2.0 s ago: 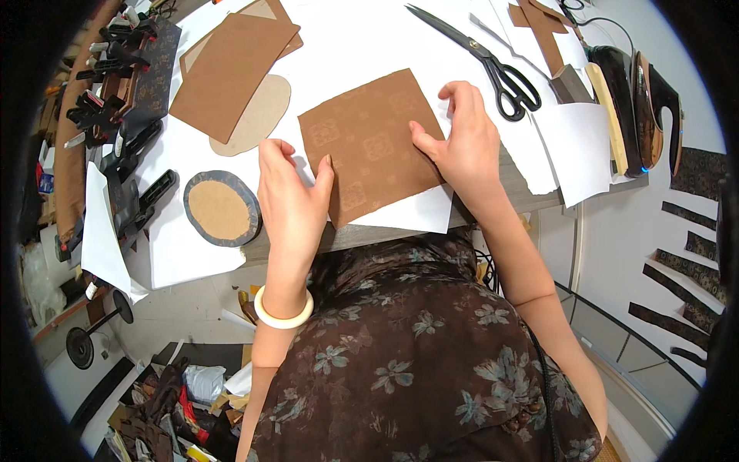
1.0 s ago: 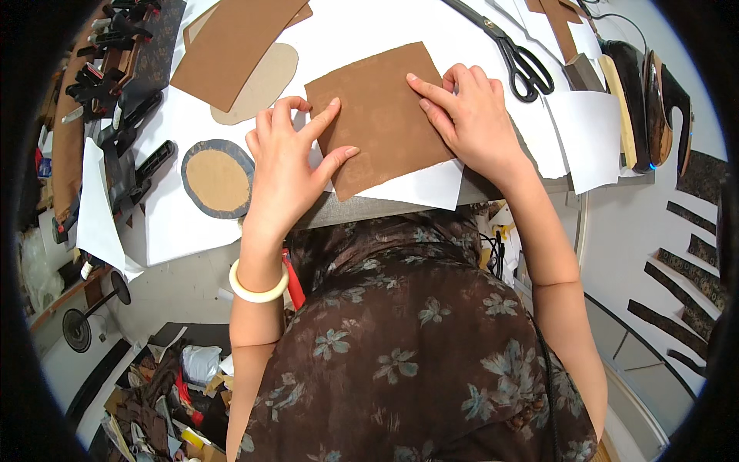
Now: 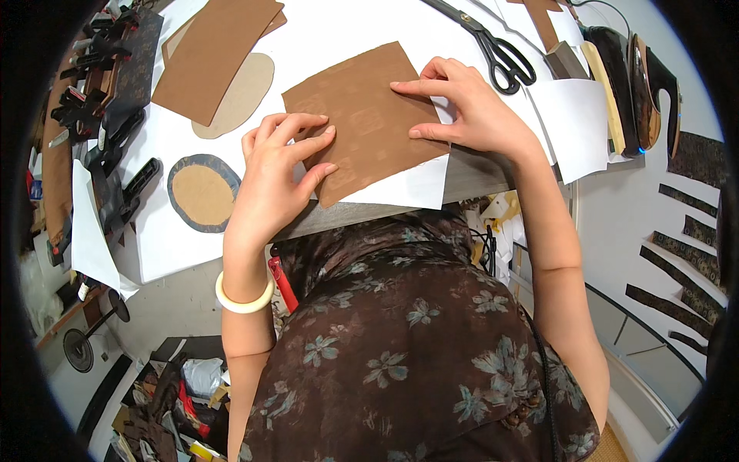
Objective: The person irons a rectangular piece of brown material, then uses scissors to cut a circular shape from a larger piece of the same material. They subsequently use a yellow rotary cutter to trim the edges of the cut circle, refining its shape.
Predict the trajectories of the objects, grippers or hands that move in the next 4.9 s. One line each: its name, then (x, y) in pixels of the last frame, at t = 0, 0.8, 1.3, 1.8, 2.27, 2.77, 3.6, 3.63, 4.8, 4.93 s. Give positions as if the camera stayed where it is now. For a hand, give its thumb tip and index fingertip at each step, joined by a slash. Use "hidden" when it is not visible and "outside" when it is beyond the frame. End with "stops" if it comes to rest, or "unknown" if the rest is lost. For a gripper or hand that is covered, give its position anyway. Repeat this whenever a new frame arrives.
left hand: (330, 169)/(332, 134) (309, 142)/(285, 140) (308, 144)/(294, 138) (290, 112)/(275, 107) (307, 116)/(286, 104) (310, 125)/(284, 105) (309, 143)/(283, 125) (308, 144)/(284, 128) (318, 183)/(308, 151) (318, 184)/(309, 152)
right hand: (420, 130)/(399, 89) (421, 131)/(399, 85) (420, 129)/(398, 83) (421, 130)/(400, 83) (421, 130)/(399, 83) (420, 131)/(399, 83) (423, 102)/(436, 81) (424, 102)/(435, 82) (446, 126)/(427, 104) (439, 120)/(435, 99)

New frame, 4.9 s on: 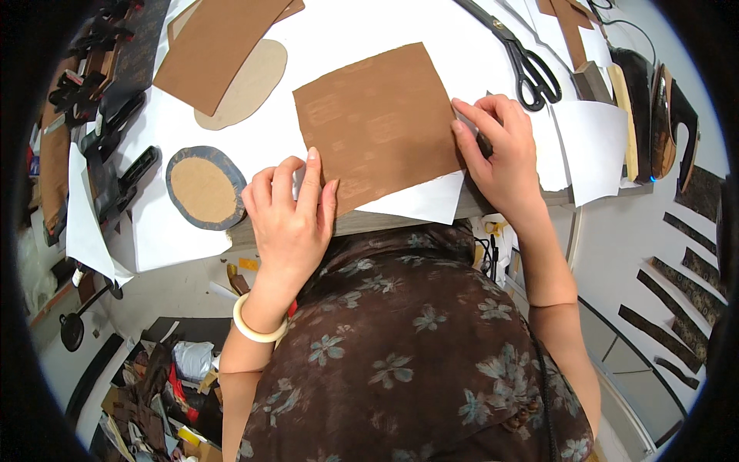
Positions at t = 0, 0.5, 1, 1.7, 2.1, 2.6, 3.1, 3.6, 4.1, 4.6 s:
left hand: (326, 186)/(319, 154) (325, 185)/(317, 156) (326, 185)/(318, 158) (323, 180)/(321, 158) (322, 169)/(316, 159) (330, 193)/(320, 159) (337, 200)/(322, 160) (339, 198)/(327, 163) (343, 168)/(333, 158) (352, 200)/(366, 164)
right hand: (459, 130)/(457, 108) (453, 125)/(453, 112) (450, 128)/(446, 112) (454, 128)/(454, 117) (447, 124)/(458, 97) (451, 127)/(450, 108) (450, 129)/(452, 110) (449, 130)/(451, 111) (434, 140)/(451, 111) (440, 142)/(452, 114)

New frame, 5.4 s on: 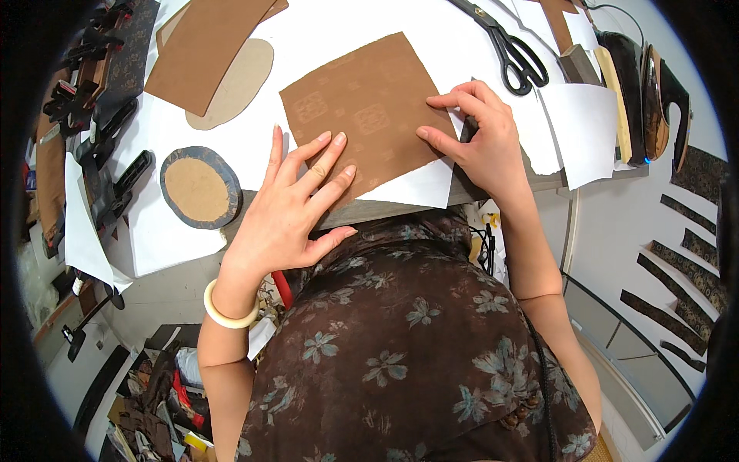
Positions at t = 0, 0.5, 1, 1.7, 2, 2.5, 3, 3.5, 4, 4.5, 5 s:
black and copper cordless iron: (665, 105) (665, 105) (665, 105) (664, 106) (663, 102) (598, 77) (410, 148) (409, 128) (299, 172) (331, 153) (303, 149)
left hand: (348, 230)/(346, 172) (341, 163)/(350, 137) (341, 157)/(335, 130) (347, 156)/(337, 126) (350, 158)/(337, 127) (349, 163)/(332, 131) (353, 164)/(335, 124) (351, 168)/(336, 128) (237, 176)/(224, 151) (219, 207)/(214, 196) (226, 201)/(219, 190)
right hand: (429, 131)/(439, 106) (429, 127)/(423, 96) (428, 127)/(422, 104) unknown

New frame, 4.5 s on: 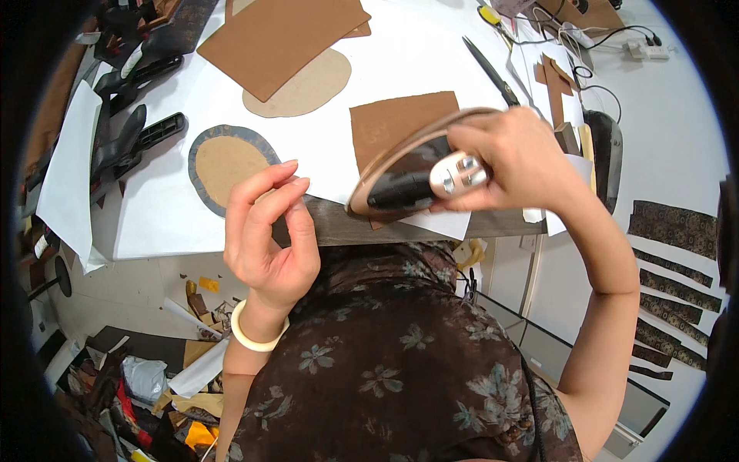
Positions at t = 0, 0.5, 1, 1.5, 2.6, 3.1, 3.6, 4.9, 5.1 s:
black and copper cordless iron: (427, 171) (406, 161) (404, 124) (428, 188) (396, 153) (449, 154) (426, 123) (665, 169) (656, 169)
left hand: (291, 193)/(300, 178) (299, 189)/(310, 174) (300, 202)/(314, 187) (295, 194)/(306, 181) (295, 197)/(306, 182) (303, 195)/(316, 183) (299, 196)/(312, 182) (378, 167)/(387, 153) (359, 162)/(371, 146)
right hand: (445, 205)/(463, 152) (420, 194)/(433, 143) (400, 130)/(441, 91) (443, 213)/(474, 175) (401, 174)/(431, 127) (453, 173)/(483, 135) (411, 131)/(451, 96) (681, 186)/(674, 191) (671, 179)/(665, 187)

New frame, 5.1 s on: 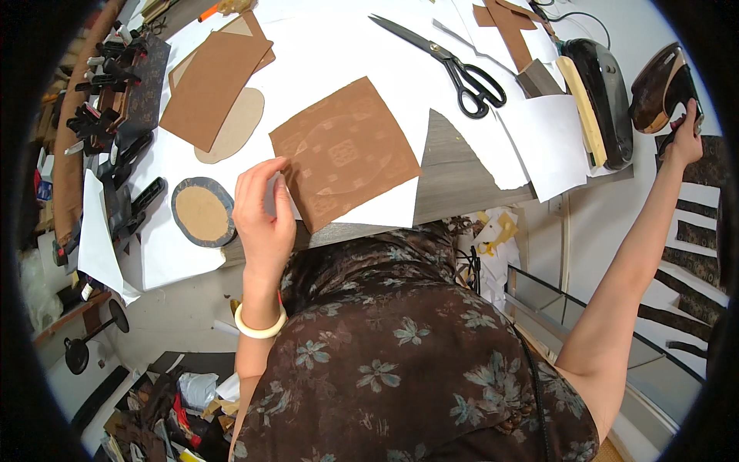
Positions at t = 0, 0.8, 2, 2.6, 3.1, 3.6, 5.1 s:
brown patterned fabric piece with oval card backing: (344, 151) (344, 151) (337, 156) (294, 102) (260, 114) (243, 111) (189, 98)
black and copper cordless iron: (665, 92) (637, 103) stops
large black scissors: (448, 59) (448, 59) (448, 59) (448, 59) (448, 59) (454, 60) (358, 144)
left hand: (279, 181)/(284, 165) (273, 170)/(270, 156) (286, 193)/(279, 175) (255, 190)/(258, 163) (275, 156)/(266, 125) (231, 150)/(227, 116) (212, 148)/(205, 108)
right hand: (686, 101)/(682, 114) (564, 59)/(558, 46) (360, 87)/(363, 82) (342, 141)/(331, 32) (432, 103)/(443, 83) (475, 94)/(482, 79) (378, 237)/(365, 196)

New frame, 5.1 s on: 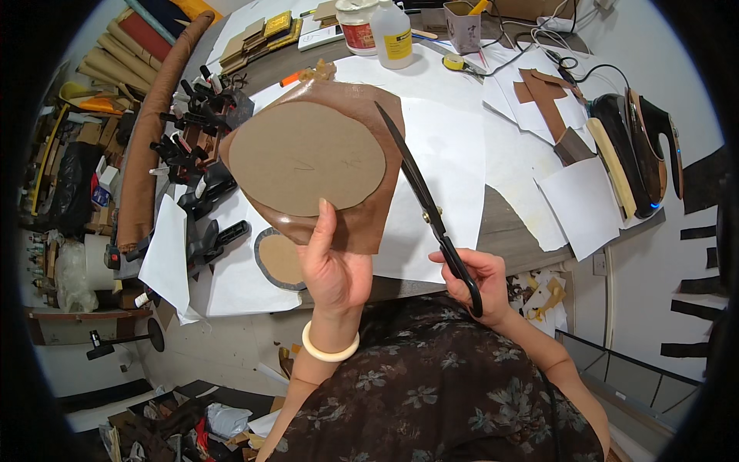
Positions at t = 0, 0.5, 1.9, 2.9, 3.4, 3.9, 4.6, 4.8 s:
brown patterned fabric piece with oval card backing: (312, 164) (300, 158) (319, 164) (315, 167) (323, 172) (330, 174) (300, 161) (294, 158)
large black scissors: (431, 214) (434, 220) (445, 218) (445, 221) (451, 221) (453, 217) (451, 225) (450, 225)
left hand: (322, 205)/(313, 172) (307, 209)/(288, 169) (309, 218)/(290, 176) (299, 225)/(280, 178) (305, 233)/(289, 182) (312, 233)/(298, 187) (270, 220)/(240, 170) (262, 218)/(228, 163)
right hand: (443, 287)/(433, 256) (445, 293)/(437, 262) (457, 300)/(444, 259) (455, 300)/(446, 262) (463, 303)/(448, 260) (464, 302)/(451, 259) (465, 307)/(453, 268) (463, 309)/(452, 267)

